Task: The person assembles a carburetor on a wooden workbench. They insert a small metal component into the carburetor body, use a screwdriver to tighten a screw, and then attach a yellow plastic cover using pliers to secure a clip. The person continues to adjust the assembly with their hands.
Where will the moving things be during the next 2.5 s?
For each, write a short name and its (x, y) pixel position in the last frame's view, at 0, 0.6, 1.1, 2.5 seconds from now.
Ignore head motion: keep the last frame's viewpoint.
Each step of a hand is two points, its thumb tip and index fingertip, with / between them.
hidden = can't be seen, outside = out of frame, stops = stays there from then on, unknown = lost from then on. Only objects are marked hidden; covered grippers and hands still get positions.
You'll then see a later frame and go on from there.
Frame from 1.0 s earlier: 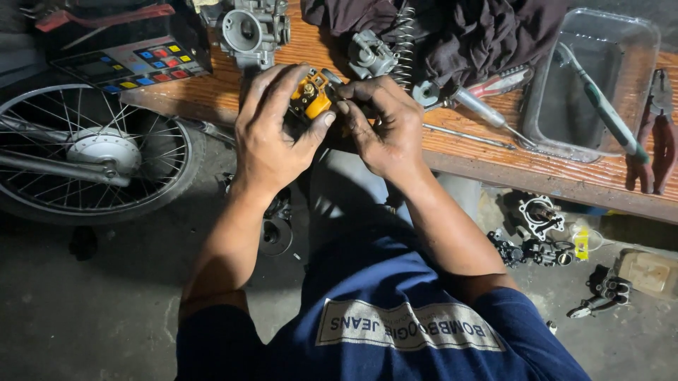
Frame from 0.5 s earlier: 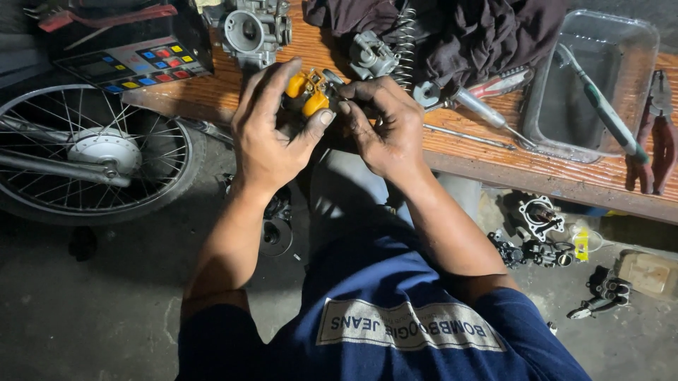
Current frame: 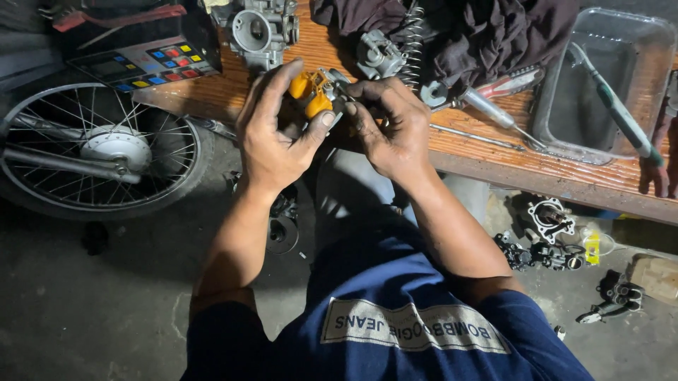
left hand: (328, 113)/(297, 64) (333, 114)/(298, 64) (336, 114)/(300, 63) (312, 105)/(279, 65)

